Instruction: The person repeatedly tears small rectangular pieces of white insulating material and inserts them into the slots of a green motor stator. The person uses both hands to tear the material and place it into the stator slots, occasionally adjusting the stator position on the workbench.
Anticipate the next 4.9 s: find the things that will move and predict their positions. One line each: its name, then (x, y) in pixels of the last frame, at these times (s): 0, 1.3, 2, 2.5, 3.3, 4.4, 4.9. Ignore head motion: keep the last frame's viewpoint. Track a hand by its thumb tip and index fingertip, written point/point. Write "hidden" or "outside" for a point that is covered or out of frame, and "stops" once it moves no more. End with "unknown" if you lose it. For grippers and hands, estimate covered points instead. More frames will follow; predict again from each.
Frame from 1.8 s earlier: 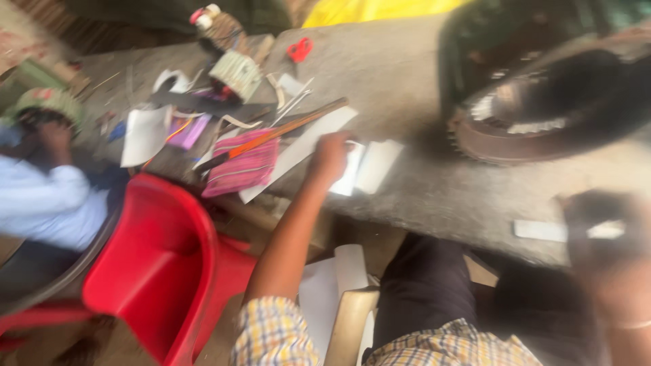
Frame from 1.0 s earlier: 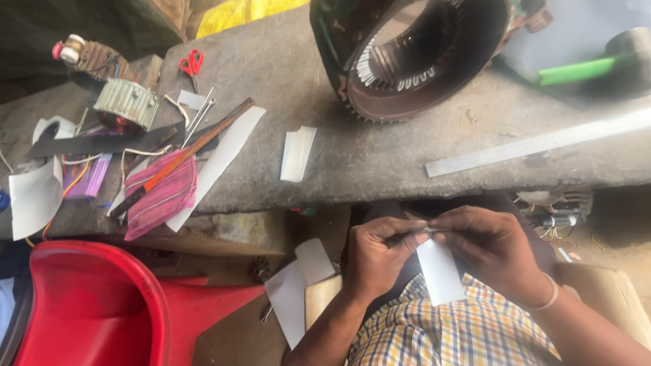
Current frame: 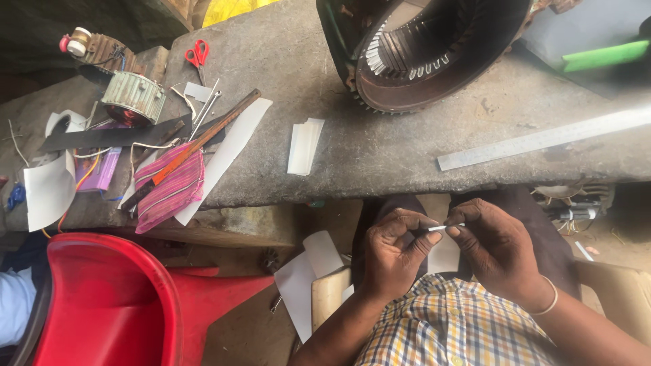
white insulating paper piece: (442, 250) (434, 265) (446, 223) (445, 279) (444, 281) (435, 266) (432, 263)
left hand: (437, 235)/(435, 230) (433, 242)/(430, 245) (407, 236)/(405, 238) (430, 245)/(430, 239) (438, 255)/(435, 243) (431, 248)/(432, 244) (430, 242)/(435, 243)
right hand: (449, 231)/(452, 226) (452, 255)/(448, 253) (467, 222)/(469, 204) (452, 249)/(449, 243) (459, 251)/(449, 240) (449, 245)/(444, 248) (456, 240)/(446, 246)

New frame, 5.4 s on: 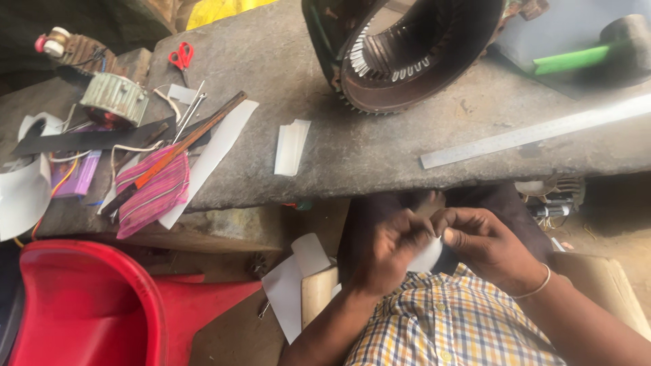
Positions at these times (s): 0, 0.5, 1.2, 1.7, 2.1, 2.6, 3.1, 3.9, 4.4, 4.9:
white insulating paper piece: (426, 255) (424, 224) (405, 160) (411, 157) (411, 156) (429, 153) (404, 156) (408, 154) (409, 154) (400, 162)
long steel ruler: (541, 132) (541, 132) (545, 121) (540, 110) (535, 112) (567, 117) (549, 116) (532, 112) (531, 102) (544, 112)
left hand: (426, 232)/(430, 237) (427, 209)/(424, 210) (440, 196)/(434, 168) (435, 189)/(443, 163) (430, 182)/(428, 156) (430, 184)/(441, 171) (448, 195)/(435, 164) (446, 200)/(437, 169) (433, 186)/(441, 161) (429, 189)/(419, 167)
right hand: (444, 233)/(435, 238) (438, 235)/(440, 231) (462, 149)/(454, 137) (442, 136)/(433, 129) (444, 150)/(433, 136) (480, 140)/(474, 134) (455, 158)/(445, 134) (447, 159)/(432, 139) (439, 137)/(428, 123) (451, 162)/(436, 143)

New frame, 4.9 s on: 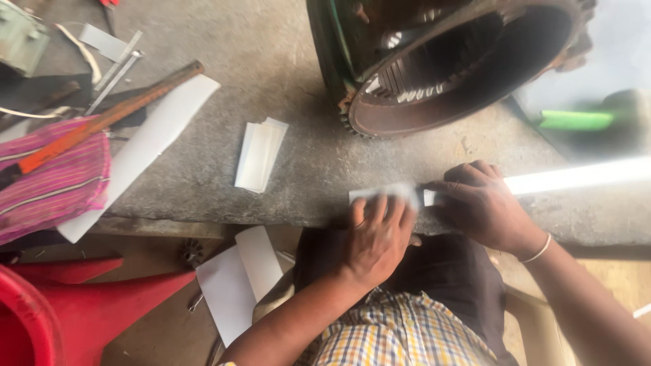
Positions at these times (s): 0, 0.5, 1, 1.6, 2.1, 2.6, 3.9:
white insulating paper piece: (384, 194) (407, 250) (394, 222) (394, 111) (395, 109) hidden hidden
long steel ruler: (549, 182) (518, 185) stops
left hand: (411, 231)/(404, 204) (415, 244)/(402, 236) (373, 225)/(372, 205) (359, 214)/(355, 194) (359, 214)/(359, 196) (360, 215)/(359, 199) (338, 197)/(336, 184)
right hand: (441, 209)/(430, 185) (423, 243)/(417, 234) (381, 240)/(388, 206) (397, 101)/(403, 104) (396, 95)/(403, 100) (395, 93)/(408, 86) (399, 103)/(409, 99)

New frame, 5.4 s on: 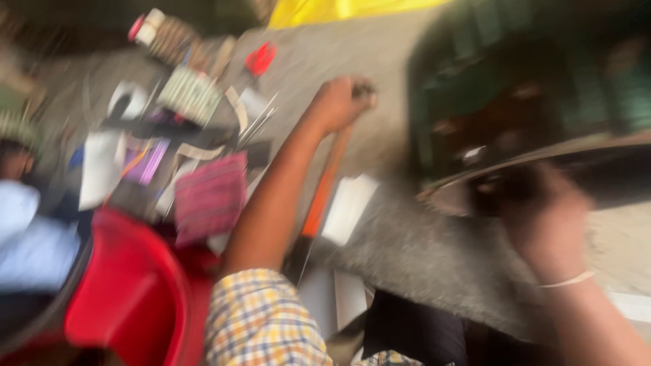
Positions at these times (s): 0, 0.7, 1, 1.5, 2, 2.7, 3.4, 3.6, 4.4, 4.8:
white insulating paper piece: hidden (386, 265) outside outside outside outside outside outside outside (460, 345)
left hand: (378, 102)/(375, 95) (384, 262)/(373, 226) (455, 349)/(453, 331) (473, 364)/(470, 350) (473, 362)/(471, 353) (463, 352)/(463, 347) (468, 359)/(475, 359) (465, 348)/(470, 351) outside (422, 328)/(418, 332)
right hand: (496, 182)/(512, 168) (484, 317)/(491, 290) (477, 352)/(475, 340) (494, 364)/(489, 343) (491, 360)/(483, 347) (494, 365)/(478, 364) (494, 353)/(483, 346) (498, 363)/(485, 360) outside/(482, 364) (488, 352)/(486, 331)

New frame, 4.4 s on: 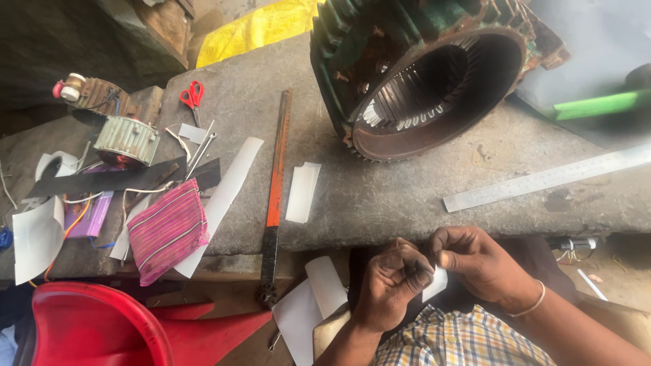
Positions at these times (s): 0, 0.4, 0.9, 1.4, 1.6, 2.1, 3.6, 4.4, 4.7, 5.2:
white insulating paper piece: (435, 282) (418, 254) (437, 284) (449, 289) (451, 291) (449, 280) (449, 292) (396, 216) (428, 208) (434, 207)
long steel ruler: (551, 179) (551, 179) (551, 179) (551, 179) (551, 179) (551, 179) (551, 179) (582, 179) (591, 167) (580, 159)
left hand: (431, 273)/(427, 274) (385, 251)/(383, 255) (429, 255)/(427, 241) (437, 259)/(433, 249) (438, 259)/(436, 251) (438, 257)/(434, 252) (450, 280)/(448, 279) (442, 248)/(430, 226) (475, 257)/(460, 216) (460, 243)/(469, 217)
right hand: (443, 260)/(439, 264) (440, 252)/(435, 239) (448, 259)/(442, 247) (454, 263)/(446, 251) (455, 262)/(448, 256) (449, 254)/(449, 253) (472, 287)/(473, 283) (486, 209)/(483, 192) (493, 190)/(482, 182) (470, 184)/(459, 173)

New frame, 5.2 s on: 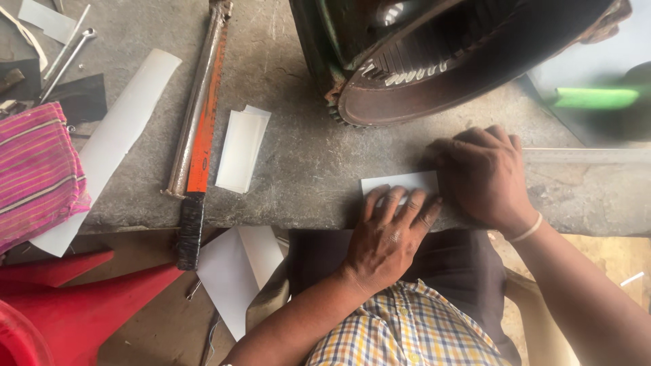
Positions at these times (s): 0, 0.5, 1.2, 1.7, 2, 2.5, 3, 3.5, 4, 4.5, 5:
white insulating paper piece: (400, 184) (399, 183) (402, 189) (399, 189) (382, 189) (356, 198) (390, 244) (376, 228) (395, 94) (378, 75) (375, 80)
long steel ruler: (559, 156) (556, 172) (564, 171) (558, 160) (583, 151) (619, 161) (529, 164) stops
left hand: (422, 227)/(437, 201) (410, 218)/(411, 186) (425, 224)/(430, 198) (415, 229)/(430, 208) (405, 225)/(419, 202) (379, 221)/(374, 202) (386, 239)/(381, 221) (362, 239)/(361, 204) (317, 181)/(301, 154) (313, 173)/(302, 148) (307, 172)/(300, 151)
right hand: (443, 163)/(434, 149) (448, 205)/(440, 185) (467, 180)/(461, 169) (437, 177)/(427, 160) (436, 192)/(425, 165) (435, 208)/(425, 185) (399, 241)/(394, 229) (363, 254)/(371, 209) (392, 101)/(401, 96) (381, 83)/(389, 83) (375, 82)/(387, 80)

